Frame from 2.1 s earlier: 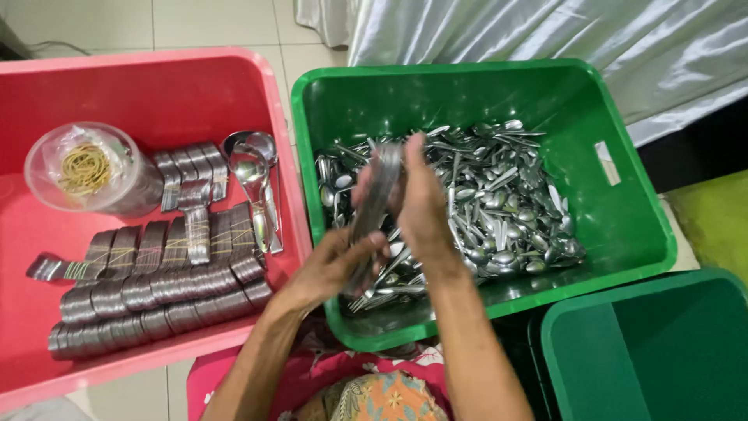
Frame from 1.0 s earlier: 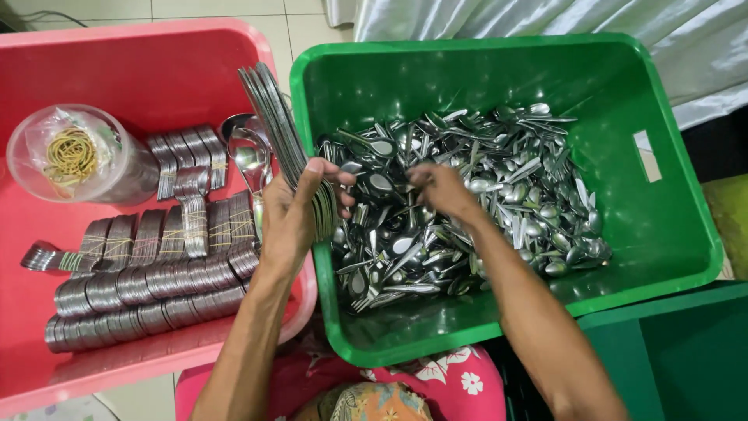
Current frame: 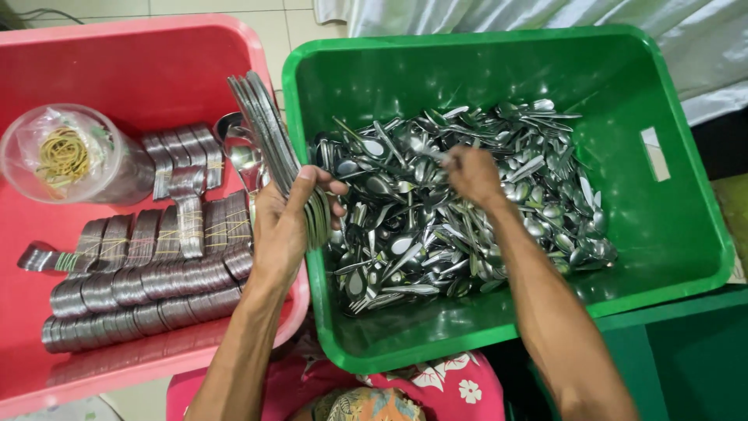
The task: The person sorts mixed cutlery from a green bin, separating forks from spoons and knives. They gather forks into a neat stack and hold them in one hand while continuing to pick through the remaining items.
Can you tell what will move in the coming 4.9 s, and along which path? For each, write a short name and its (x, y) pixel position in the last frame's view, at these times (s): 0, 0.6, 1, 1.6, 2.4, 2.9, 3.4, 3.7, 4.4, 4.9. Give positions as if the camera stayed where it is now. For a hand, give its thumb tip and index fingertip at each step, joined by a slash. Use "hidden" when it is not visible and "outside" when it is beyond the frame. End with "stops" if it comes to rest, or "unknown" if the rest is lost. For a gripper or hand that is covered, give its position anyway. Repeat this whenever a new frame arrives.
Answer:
stack of steel forks: (282, 161) (281, 162) (279, 164) (284, 161) (294, 155) (293, 155) (302, 155) (351, 181) (377, 190) (391, 194)
left hand: (304, 171)/(325, 180) (303, 173)/(325, 181) (300, 172)/(323, 180) (303, 171)/(325, 178) (318, 166)/(337, 175) (312, 166)/(332, 175) (320, 165)/(339, 175) (363, 199)/(380, 209) (391, 213)/(392, 232) (409, 224)/(407, 247)
right hand: (450, 167)/(446, 165) (445, 154)/(443, 151) (402, 171)/(407, 175) (399, 177)/(406, 178) (440, 100)/(440, 110) (375, 240)/(379, 245) (414, 200)/(406, 195) (440, 241)/(428, 232) (385, 150)/(380, 152) (423, 61)/(410, 121)

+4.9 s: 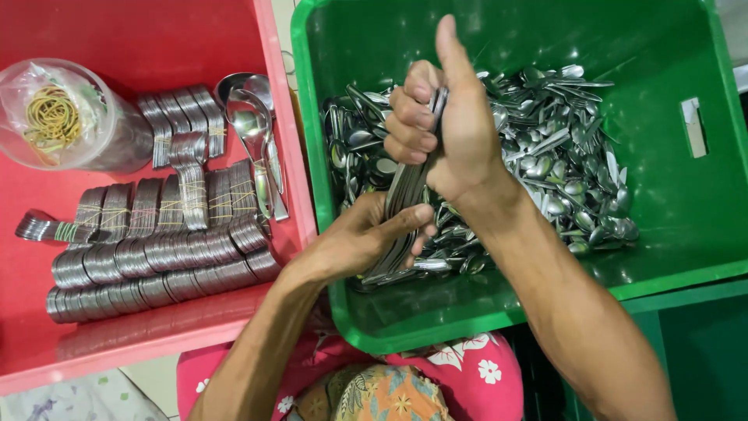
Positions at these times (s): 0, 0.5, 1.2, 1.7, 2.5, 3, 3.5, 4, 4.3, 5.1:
stack of steel forks: (409, 181) (407, 179) (415, 202) (423, 211) (424, 217) (426, 215) (422, 195) (397, 185) (376, 191) (370, 187)
steel fork: hidden hidden hidden hidden hidden (386, 239) (529, 222) hidden hidden hidden
steel fork: hidden hidden hidden hidden hidden (411, 259) (398, 209) (381, 187) (450, 167) (428, 169)
left hand: (427, 214)/(423, 239) (417, 213)/(427, 231) (418, 226)/(450, 226) (423, 232)/(455, 244) (426, 229)/(461, 251) (425, 237)/(455, 256) (421, 224)/(442, 227) (410, 207)/(426, 204) (393, 196)/(410, 190) (387, 189)/(389, 155)
right hand: (456, 26)/(436, 98) (418, 110)/(397, 109) (444, 143)/(417, 97) (451, 156)/(434, 146) (438, 176)/(424, 166) (406, 190)/(406, 186) (575, 92)/(555, 109) (409, 252)/(425, 269) (461, 232)/(464, 260) (433, 234)/(430, 256)

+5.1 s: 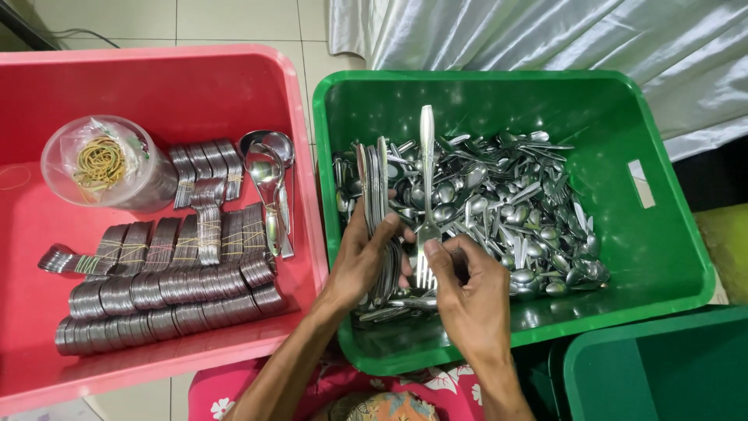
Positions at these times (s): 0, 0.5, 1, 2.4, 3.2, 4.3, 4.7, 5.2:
stack of steel forks: (378, 214) (367, 217) (377, 217) (401, 225) (377, 155) (396, 165) (400, 175) (423, 173)
steel fork: (427, 199) (381, 211) (471, 269) hidden hidden hidden hidden hidden
left hand: (393, 215)/(393, 189) (359, 199)/(394, 204) (397, 222)/(402, 216) (421, 237)/(426, 239) (393, 156)/(407, 152) (412, 177)/(421, 170) (411, 172)/(405, 206) (427, 202)/(423, 220)
right hand: (431, 251)/(429, 270) (393, 263)/(401, 290) (495, 204)/(467, 216) (427, 176)/(424, 205) (428, 84)/(402, 95) (420, 115)/(409, 117) (434, 94)/(395, 100) (477, 78)/(435, 118)

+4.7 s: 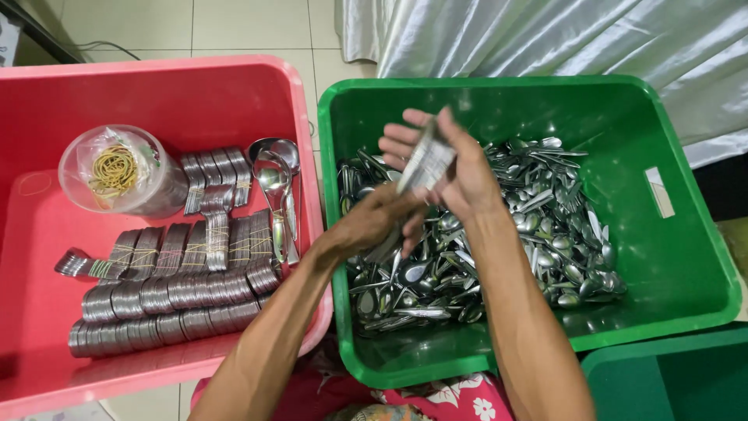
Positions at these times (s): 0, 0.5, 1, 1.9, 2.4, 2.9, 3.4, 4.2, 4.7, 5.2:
stack of steel forks: (411, 187) (435, 185) (435, 189) (441, 201) (383, 159) (411, 164) (425, 177) (435, 183) (436, 185) (419, 180)
left hand: (423, 185)/(417, 219) (439, 215)/(435, 233) (443, 219)/(433, 237) (444, 228)/(448, 242) (392, 165)/(403, 165) (417, 194)/(423, 193) (427, 223)/(431, 215) (426, 224)/(433, 220) (427, 223)/(433, 220) (419, 208)/(425, 206)
right hand: (446, 107)/(407, 112) (490, 91)/(448, 130) (487, 106)/(446, 129) (502, 119)/(449, 131) (372, 232)/(398, 170) (415, 208)/(421, 180) (434, 198)/(431, 189) (451, 182)/(455, 188) (452, 182)/(459, 192) (489, 175)/(481, 178)

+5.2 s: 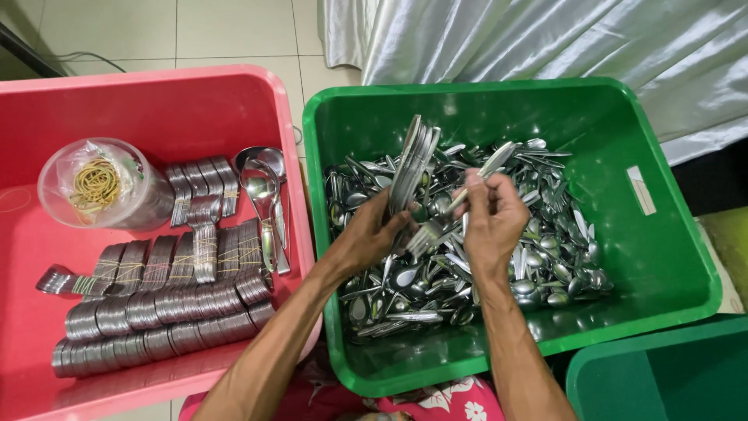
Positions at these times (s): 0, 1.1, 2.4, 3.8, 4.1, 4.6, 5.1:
stack of steel forks: (407, 185) (405, 204) (422, 204) (433, 208) (432, 217) (372, 179) (429, 212)
small bunch of steel forks: (460, 199) (413, 186) hidden hidden hidden hidden hidden
left hand: (408, 213)/(414, 210) (404, 193)/(434, 215) (433, 228)/(425, 238) (430, 240)/(422, 262) (425, 241)/(419, 265) (395, 181)/(402, 196) (429, 236)/(427, 253)
right hand: (475, 177)/(468, 181) (402, 171)/(407, 186) (451, 115)/(420, 136) (496, 133)/(455, 162) (482, 128)/(473, 174) (380, 235)/(392, 189) (427, 172)/(422, 152)

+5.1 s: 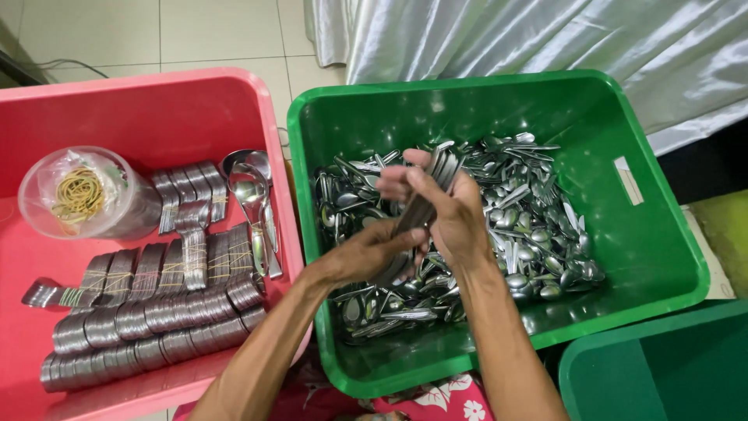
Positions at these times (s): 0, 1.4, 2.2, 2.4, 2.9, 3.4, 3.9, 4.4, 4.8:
stack of steel forks: (418, 210) (410, 197) (408, 202) (406, 204) (410, 223) (426, 231) (417, 204) (428, 220) (425, 227)
steel fork: hidden (449, 207) (426, 219) (407, 221) (410, 200) hidden hidden hidden hidden
left hand: (419, 234)/(418, 252) (412, 230)/(418, 230) (415, 229)/(418, 214) (406, 233)/(421, 222) (412, 241)/(426, 246) (431, 253)/(433, 264) (418, 233)/(420, 243) (426, 250)/(427, 261) (427, 249)/(428, 259)
right hand: (415, 171)/(409, 151) (481, 163)/(464, 166) (454, 164)/(443, 167) (422, 173)/(417, 178) (410, 162)/(417, 166) (483, 138)/(464, 176) (452, 170)/(451, 157) (458, 164)/(434, 160) (486, 134)/(470, 188)

